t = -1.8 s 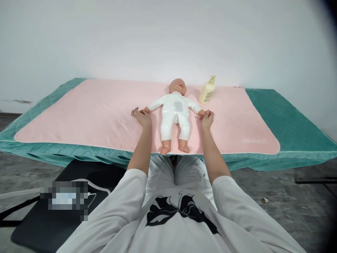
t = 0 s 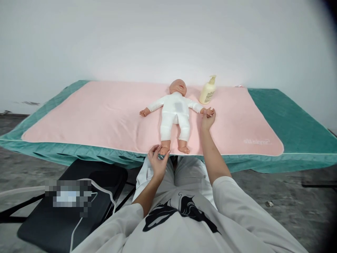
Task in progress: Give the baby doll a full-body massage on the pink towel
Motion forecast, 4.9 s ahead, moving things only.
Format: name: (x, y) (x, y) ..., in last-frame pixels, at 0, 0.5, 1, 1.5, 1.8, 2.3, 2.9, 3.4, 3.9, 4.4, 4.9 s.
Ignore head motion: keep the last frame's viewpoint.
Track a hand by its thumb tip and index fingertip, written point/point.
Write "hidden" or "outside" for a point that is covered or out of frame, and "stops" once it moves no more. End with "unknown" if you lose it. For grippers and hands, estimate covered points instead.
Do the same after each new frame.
left hand: (168, 151)/(162, 146) (164, 149)/(157, 142) (167, 135)/(160, 129) (173, 122)/(166, 115) (174, 120)/(167, 113) (173, 130)/(164, 123) (166, 152)/(159, 146) (164, 151)/(157, 145) (170, 139)/(162, 133) (173, 124)/(166, 117) (175, 120)/(168, 114)
right hand: (205, 111)/(212, 108) (207, 110)/(215, 105) (197, 109)/(199, 103) (186, 113)/(184, 108) (185, 113)/(182, 109) (195, 110)/(199, 104) (210, 110)/(213, 110) (207, 111)/(213, 109) (192, 112)/(194, 105) (185, 114)/(185, 108) (185, 114)/(183, 109)

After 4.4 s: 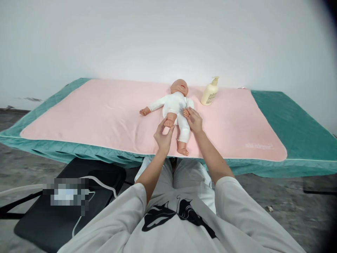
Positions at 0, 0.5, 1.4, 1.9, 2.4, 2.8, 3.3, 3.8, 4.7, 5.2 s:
left hand: (173, 125)/(166, 118) (175, 122)/(168, 114) (166, 149)/(160, 141) (163, 152)/(158, 143) (164, 147)/(160, 140) (170, 133)/(163, 125) (177, 118)/(171, 110) (177, 119)/(172, 110) (168, 148)/(161, 139) (165, 152)/(159, 144)
right hand: (186, 116)/(186, 109) (186, 116)/(184, 110) (203, 111)/(208, 105) (210, 113)/(212, 113) (200, 111)/(211, 104) (190, 111)/(194, 101) (186, 113)/(184, 108) (189, 112)/(189, 107) (208, 111)/(213, 107) (210, 112)/(211, 110)

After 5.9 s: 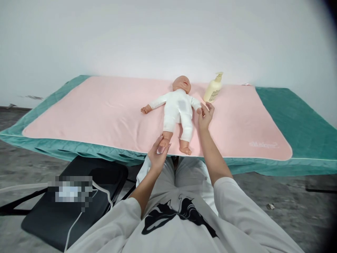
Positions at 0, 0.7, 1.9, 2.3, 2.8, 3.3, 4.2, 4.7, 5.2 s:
left hand: (169, 145)/(162, 136) (173, 137)/(164, 129) (173, 129)/(165, 121) (169, 140)/(161, 132) (165, 151)/(158, 144) (164, 152)/(158, 145) (171, 130)/(163, 121) (173, 120)/(165, 111) (171, 125)/(162, 116)
right hand: (201, 109)/(200, 104) (206, 110)/(215, 106) (193, 111)/(194, 105) (205, 109)/(211, 103) (211, 111)/(217, 110) (213, 111)/(217, 112) (193, 112)/(191, 107) (190, 113)/(187, 108) (199, 109)/(201, 103)

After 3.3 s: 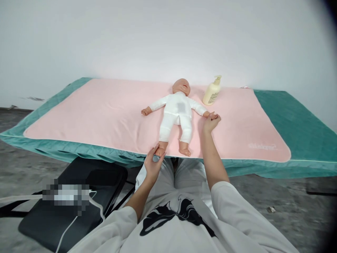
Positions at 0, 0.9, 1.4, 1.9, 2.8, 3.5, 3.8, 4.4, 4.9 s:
left hand: (163, 153)/(157, 146) (170, 131)/(162, 123) (172, 121)/(165, 113) (170, 127)/(162, 118) (164, 153)/(157, 145) (166, 141)/(158, 133) (170, 130)/(163, 122) (174, 123)/(168, 113) (175, 130)/(168, 119)
right hand: (212, 113)/(216, 114) (192, 114)/(190, 109) (189, 115)/(186, 110) (198, 111)/(200, 105) (209, 115)/(212, 112) (198, 111)/(203, 104) (192, 112)/(192, 105) (187, 113)/(185, 108) (199, 109)/(202, 103)

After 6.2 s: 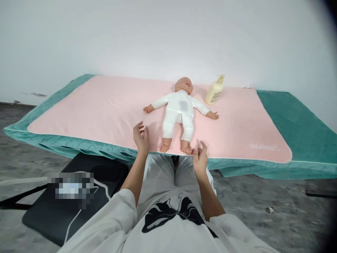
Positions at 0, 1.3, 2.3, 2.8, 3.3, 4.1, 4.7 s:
left hand: (146, 127)/(142, 122) (163, 95)/(158, 88) (173, 105)/(173, 98) (152, 98)/(147, 97) (149, 103)/(146, 105) (154, 99)/(151, 97) (173, 107)/(174, 100)
right hand: (195, 148)/(200, 141) (200, 134)/(209, 126) (190, 120)/(198, 113) (193, 135)/(204, 127) (190, 150)/(198, 142) (189, 143)/(198, 135) (186, 125)/(193, 117)

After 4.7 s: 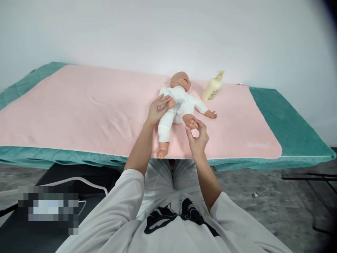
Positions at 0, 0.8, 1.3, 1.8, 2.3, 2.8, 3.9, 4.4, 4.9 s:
left hand: (171, 107)/(171, 99) (160, 100)/(156, 93) (144, 98)/(138, 94) (143, 101)/(135, 101) (143, 99)/(137, 97) (164, 99)/(159, 93) (156, 95)/(151, 87) (143, 96)/(136, 90) (140, 98)/(137, 100)
right hand: (187, 128)/(195, 119) (191, 135)/(199, 126) (191, 150)/(199, 141) (188, 154)/(193, 144) (189, 154)/(196, 145) (193, 139)/(201, 130) (194, 133)/(201, 123) (191, 150)/(197, 140) (189, 154)/(192, 146)

